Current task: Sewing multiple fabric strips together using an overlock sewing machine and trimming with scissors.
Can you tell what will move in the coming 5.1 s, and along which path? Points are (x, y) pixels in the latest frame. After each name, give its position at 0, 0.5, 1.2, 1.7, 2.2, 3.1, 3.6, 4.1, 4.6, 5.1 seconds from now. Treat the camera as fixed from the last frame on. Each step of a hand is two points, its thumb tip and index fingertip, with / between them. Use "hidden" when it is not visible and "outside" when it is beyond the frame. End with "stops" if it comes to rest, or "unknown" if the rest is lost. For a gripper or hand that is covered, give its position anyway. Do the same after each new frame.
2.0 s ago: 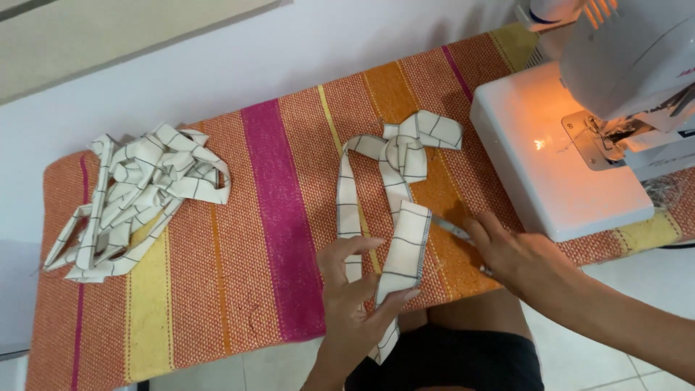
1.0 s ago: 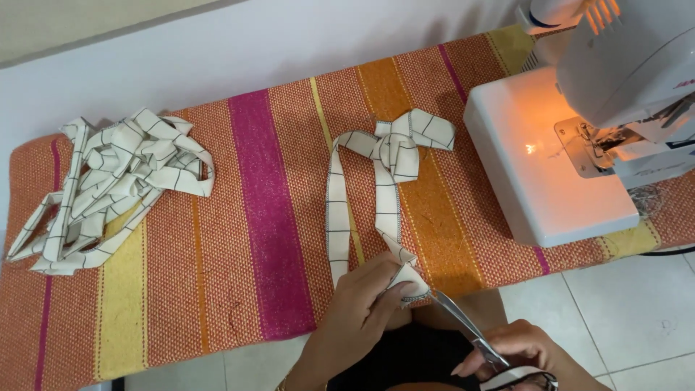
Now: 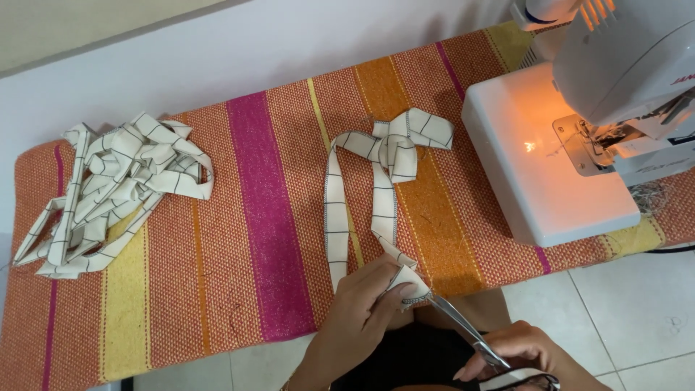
metal scissors: (481, 346) (491, 335) (489, 288) (472, 284) (467, 274) (436, 216) (416, 229) stops
white checked fabric strip: (383, 212) (384, 211) (386, 208) (390, 206) (393, 204) (380, 222) (382, 217) (354, 223) (302, 214) (325, 226)
left hand: (413, 285)/(409, 297) (428, 301)/(414, 304) (409, 281)/(377, 310) (418, 278)/(405, 306) (422, 274)/(422, 300) (332, 255)/(341, 238) (339, 253)/(344, 227) (338, 234)/(344, 252) (274, 181)/(265, 145) (295, 167)/(291, 138)
right hand: (509, 382)/(463, 378) (518, 375)/(463, 354) (497, 292)/(493, 266) (487, 285)/(477, 259) (483, 272)/(473, 251) (437, 258)/(445, 236) (483, 254)/(473, 257) (543, 318)/(508, 301) (370, 370)/(356, 365) (371, 345)/(351, 320)

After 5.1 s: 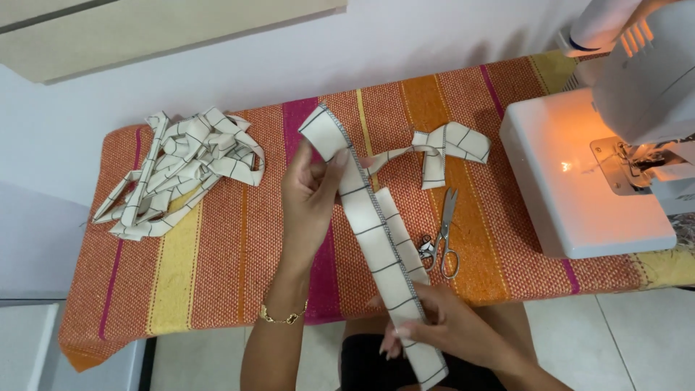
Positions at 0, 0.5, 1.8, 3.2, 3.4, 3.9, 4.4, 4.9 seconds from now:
metal scissors: (444, 234) (444, 234) (444, 234) (455, 230) (458, 230) (427, 328) (429, 340) (429, 339)
left hand: (346, 156)/(343, 132) (409, 264)/(389, 227) (407, 280)/(392, 226) (395, 276)/(379, 229) (393, 279)/(375, 233) (398, 276)/(374, 230) (398, 278)/(367, 235) (399, 279)/(368, 236)
right hand: (393, 327)/(376, 304) (418, 277)/(415, 298) (451, 247)/(454, 240) (467, 276)/(464, 226) (477, 265)/(468, 224) (416, 368)/(399, 319) (415, 376)/(399, 342) (419, 374)/(401, 342)

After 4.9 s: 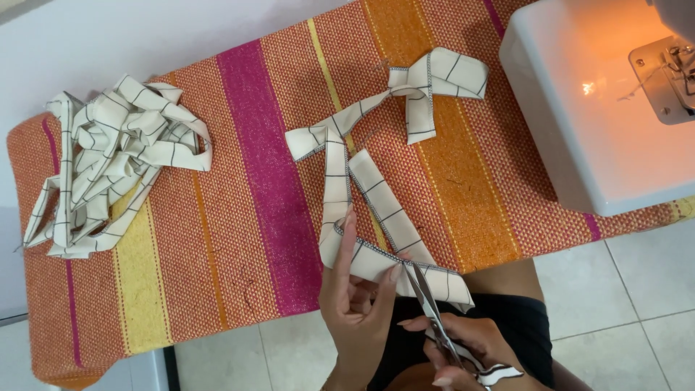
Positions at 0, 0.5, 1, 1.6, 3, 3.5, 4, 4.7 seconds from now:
metal scissors: (435, 326) (438, 326) (439, 326) (444, 323) (490, 197) stops
white checked fabric strip: (338, 201) (338, 201) (339, 201) (340, 201) (310, 195) (335, 197) (343, 203) (361, 196)
left hand: (393, 270)/(347, 226) (393, 271)/(347, 226) (393, 271)/(351, 228) (396, 273)/(357, 233) (268, 146)/(202, 97) (415, 295)/(408, 325) (322, 184)/(345, 155) (423, 260)/(371, 213)
right hand: (429, 368)/(405, 326) (430, 371)/(406, 327) (432, 372)/(407, 328) (441, 365)/(410, 322) (453, 358)/(447, 356) (437, 318)/(420, 301) (436, 323)/(418, 318) (461, 282)/(451, 257)

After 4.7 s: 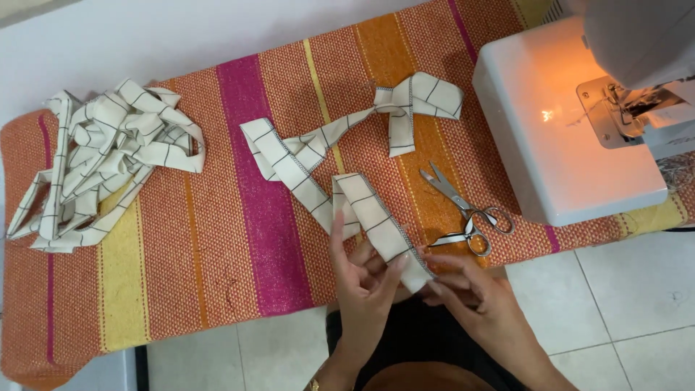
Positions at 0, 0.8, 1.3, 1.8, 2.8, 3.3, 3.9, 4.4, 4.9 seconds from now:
white checked fabric strip: (347, 201) (351, 199) (349, 198) (329, 199) (313, 150) (315, 193) (314, 179) (250, 162) (244, 151)
left hand: (401, 262)/(356, 216) (415, 275)/(393, 228) (407, 267)/(383, 221) (416, 319)/(428, 313) (308, 149)/(305, 161) (303, 242)/(309, 231) (306, 217)/(274, 166) (222, 156)/(207, 149) (218, 130)/(198, 125)
right hand: (437, 285)/(428, 262) (460, 252)/(462, 250) outside (688, 263)/(669, 243) (326, 153)/(325, 148) (618, 255)/(562, 235) (542, 241)/(536, 227) (338, 217)/(343, 209) (337, 223)/(342, 215)

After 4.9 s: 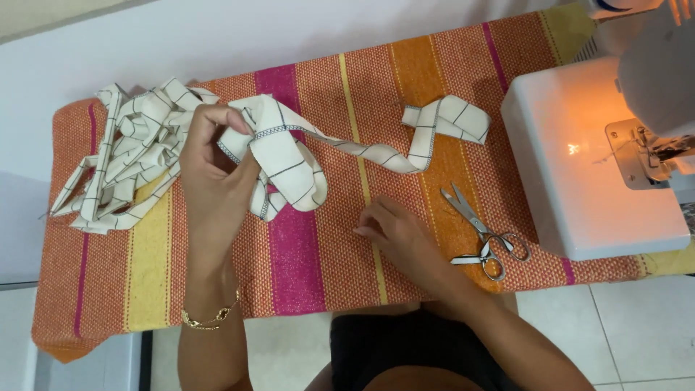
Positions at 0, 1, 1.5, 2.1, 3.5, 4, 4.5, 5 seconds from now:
white checked fabric strip: (285, 157) (245, 114) (196, 156) (192, 153) (335, 48) outside (464, 110) (407, 39)
left hand: (263, 136)/(247, 131) (195, 67)/(197, 82) (192, 131)/(169, 127) (177, 134)/(163, 124) (284, 14)/outside outside (470, 147)/(470, 102) (414, 33)/(425, 9)
right hand: (359, 230)/(364, 223) (254, 280)/(263, 276) (233, 273)/(238, 268) (234, 240)/(243, 238) outside outside (614, 267)/(616, 258) (406, 164)/(425, 149)

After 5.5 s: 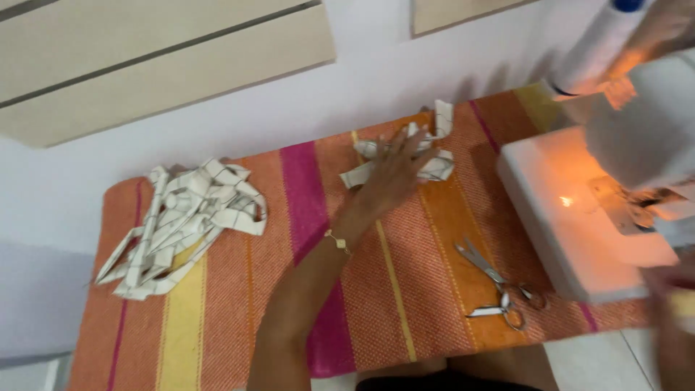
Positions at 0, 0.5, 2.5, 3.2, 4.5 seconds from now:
white checked fabric strip: hidden hidden (186, 134) (327, 305) (293, 324)
left hand: (429, 177)/(438, 149) (434, 229)/(426, 226) (71, 35)/(101, 58) (258, 323)/(267, 321) (413, 291)/(420, 285)
right hand: (534, 277)/(541, 268) (656, 331)/(665, 339) (407, 275)/(383, 271) (460, 245)/(433, 240) (417, 287)/(408, 277)

